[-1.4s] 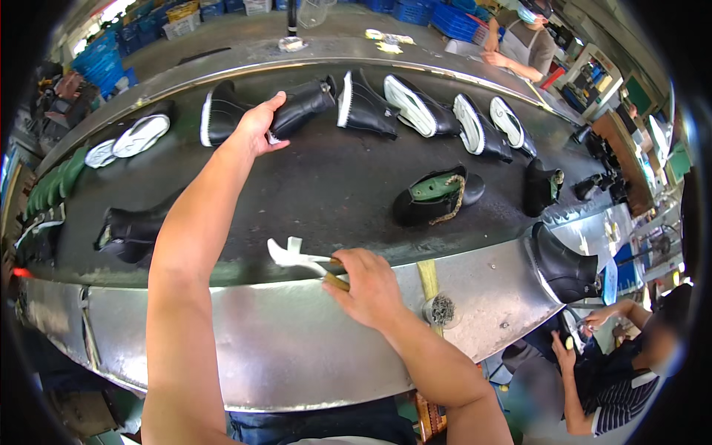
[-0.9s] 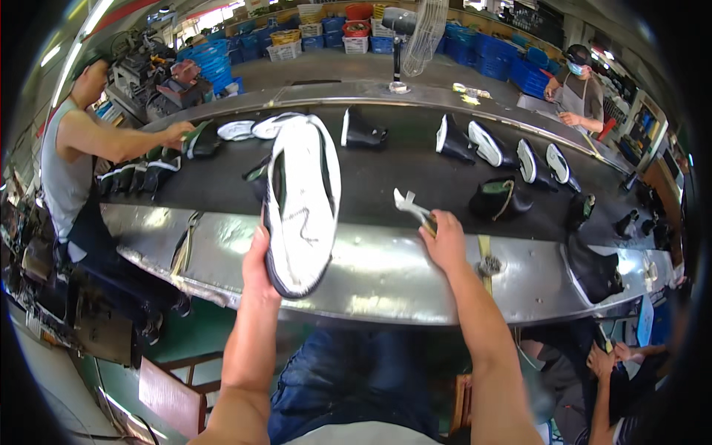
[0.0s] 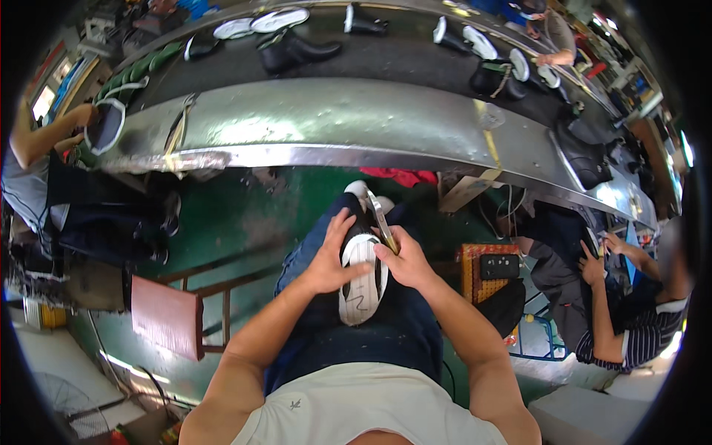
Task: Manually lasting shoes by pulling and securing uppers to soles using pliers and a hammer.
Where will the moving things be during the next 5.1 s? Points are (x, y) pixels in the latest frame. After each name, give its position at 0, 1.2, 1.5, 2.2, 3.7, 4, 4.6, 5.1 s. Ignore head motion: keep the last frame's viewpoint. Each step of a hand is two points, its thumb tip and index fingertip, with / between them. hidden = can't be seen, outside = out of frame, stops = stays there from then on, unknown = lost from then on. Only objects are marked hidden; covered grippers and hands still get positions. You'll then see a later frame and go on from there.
metal lasting pliers: (382, 221) (392, 257) (400, 258) (392, 259) (393, 301) (395, 294) (379, 297) (388, 274)
black ankle boot with white insole: (362, 270) (366, 279) (369, 278) (367, 280) (378, 280) (384, 281) (374, 271) (375, 272)
left hand: (367, 267)/(354, 220) (365, 247)/(371, 225) (365, 246)/(374, 227) (368, 240)/(373, 228) (357, 302)/(349, 266) (365, 302)/(354, 269) (347, 264)/(348, 264) (361, 272)/(355, 251)
right hand: (375, 247)/(379, 235) (387, 277)/(391, 280) (400, 276)/(407, 280) (393, 282)/(398, 278) (412, 324)/(407, 297) (417, 316)/(417, 297) (387, 317)/(390, 304) (403, 293)/(406, 278)

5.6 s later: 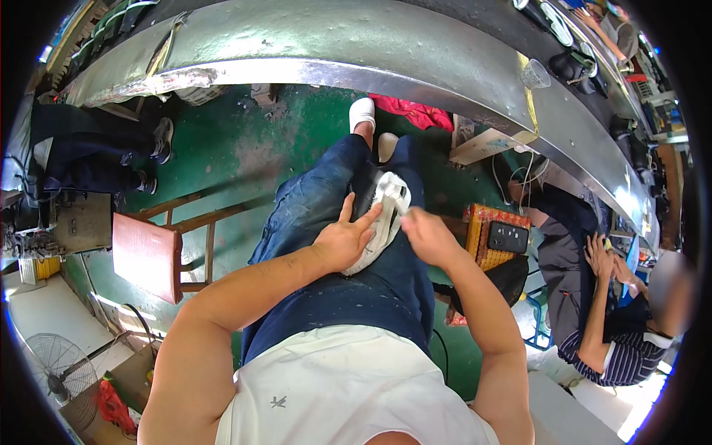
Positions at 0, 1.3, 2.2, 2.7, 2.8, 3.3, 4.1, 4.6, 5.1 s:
metal lasting pliers: (400, 209) (425, 262) (398, 234) (410, 214) (406, 217) (401, 225) (420, 194) (400, 223) (398, 241)
black ankle boot with white insole: (376, 222) (394, 224) (386, 217) stops
left hand: (369, 233)/(377, 204) (388, 194)/(392, 194) (374, 207)/(372, 192) (380, 209)/(370, 185) (381, 210)/(372, 182) (380, 214)/(387, 181) (384, 221)/(392, 186) (385, 226)/(372, 184) (376, 253)/(365, 198)
right hand: (403, 218)/(410, 220) (426, 294)/(425, 278) (394, 258)/(399, 250) (410, 244)/(411, 239) (409, 238)/(409, 237) (394, 247)/(388, 250) (424, 200)/(421, 218) (407, 238)/(413, 234) (405, 259)/(410, 261)

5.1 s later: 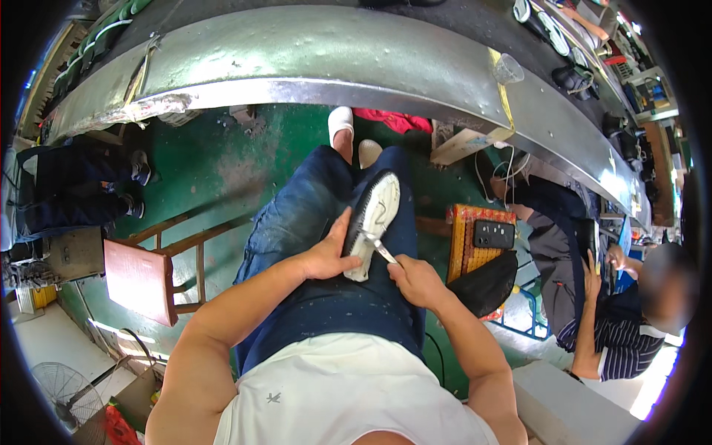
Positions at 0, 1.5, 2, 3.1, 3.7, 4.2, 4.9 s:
metal lasting pliers: (382, 249) outside outside (422, 253) (422, 233) (305, 241) (297, 235)
black ankle boot with white insole: (370, 225) (464, 7) stops
black ankle boot with white insole: hidden outside outside (344, 260) (305, 240) (275, 250) (273, 248)
left hand: (361, 264)/(346, 210) (323, 17)/(317, 17) (330, 20)/(322, 20) (355, 276)/(343, 220) (317, 202)/(321, 175) (259, 216)/(257, 181) (255, 211)/(260, 189)
right hand: (390, 267)/(395, 268) (477, 5)/(489, 0) outside (438, 265)/(441, 248) (412, 268)/(406, 259) (311, 272)/(303, 264) (315, 264)/(319, 253)

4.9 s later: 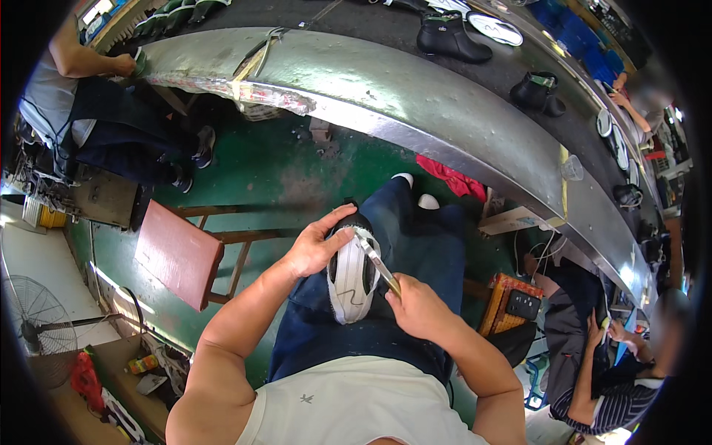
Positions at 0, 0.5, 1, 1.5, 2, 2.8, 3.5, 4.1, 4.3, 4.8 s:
metal lasting pliers: (379, 266) (379, 256) (427, 251) (441, 281) (437, 303) (477, 261) (478, 249) (456, 255) (446, 225) (429, 147)
black ankle boot with white insole: (353, 270) (343, 261) (390, 262) (414, 282) (422, 281) (414, 279) (420, 203) (387, 103) (372, 91) (369, 91)
left hand: (349, 233)/(354, 214) (340, 252)/(331, 220) (373, 252)/(379, 245) (402, 286)/(420, 261) (410, 308)/(401, 260) (368, 309)/(395, 259) (409, 219)/(413, 166) (419, 73)/(389, 34) (413, 68)/(389, 32) (409, 63)/(383, 32)
right hand: (390, 295)/(394, 287) (375, 279)/(385, 273) (407, 277)/(410, 274) (423, 301)/(424, 290) (453, 320)/(455, 298) (464, 283)/(459, 278) (458, 284)/(458, 266) (449, 284)/(447, 277) (447, 253)/(443, 247) (426, 177)/(422, 171)

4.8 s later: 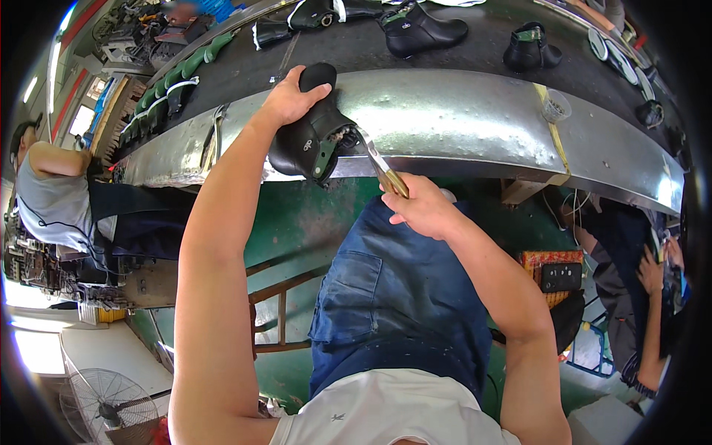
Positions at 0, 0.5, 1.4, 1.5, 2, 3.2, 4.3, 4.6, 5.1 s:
metal lasting pliers: (380, 162) (384, 169) (378, 178) (375, 177) (393, 218) (428, 351) (428, 351) (428, 351) (458, 338)
black ankle boot with white insole: (310, 131) (315, 134) (322, 137) (321, 136) (333, 142) (360, 249) (370, 277) (383, 270) (383, 266)
left hand: (328, 88)/(298, 69) (332, 88)/(302, 67) (338, 91)/(315, 67) (338, 91)/(316, 66) (348, 97)/(327, 69) (329, 217)/(317, 199) (360, 245)/(350, 235) (360, 243)/(350, 235) (360, 236)/(352, 234)
right hand: (383, 197)/(382, 190) (391, 199)/(391, 202) (378, 209)/(379, 205) (374, 205)/(375, 207) (402, 269)/(400, 266) (401, 242)/(390, 248) (383, 303)/(377, 275) (407, 314)/(414, 276) (475, 363)/(478, 339)

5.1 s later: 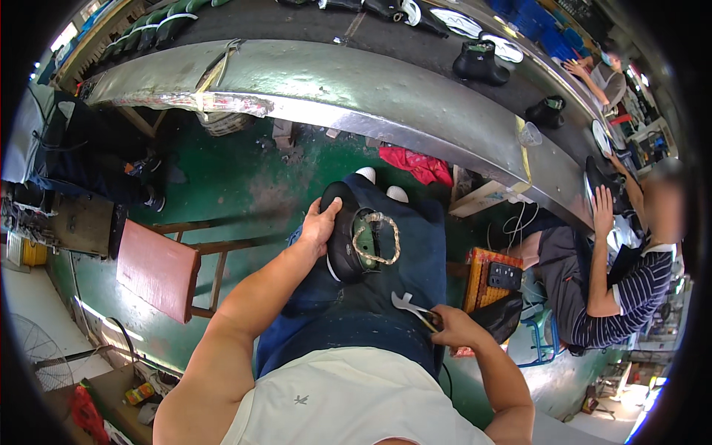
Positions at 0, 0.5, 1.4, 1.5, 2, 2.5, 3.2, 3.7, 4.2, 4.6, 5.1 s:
metal lasting pliers: (417, 311) (395, 232) (468, 219) (473, 216) (434, 251) (419, 290) (399, 274) (409, 254) (429, 243) (409, 246) (425, 267)
black ankle boot with white insole: (349, 234) (349, 230) (405, 238) (421, 247) (390, 266) (394, 266) (385, 264) (385, 258) (390, 258) (390, 253) (395, 254)
left hand: (339, 197)/(322, 199) (341, 196)/(324, 197) (388, 256)/(361, 206) (384, 286)/(399, 232) (390, 245)/(382, 244) (380, 284)/(377, 248) (360, 238)/(368, 248) (371, 241)/(369, 239) (388, 259)/(393, 233) (385, 271)/(386, 243) (376, 289)/(370, 242)
right hand: (433, 337)/(433, 315) (419, 254)/(421, 237) (420, 262)/(426, 228) (448, 249)/(435, 228) (402, 269)/(407, 261) (428, 313)/(428, 291) (406, 298)/(412, 290) (418, 277)/(423, 262) (431, 265)/(434, 271) (415, 257)/(417, 260) (430, 280)/(421, 290)

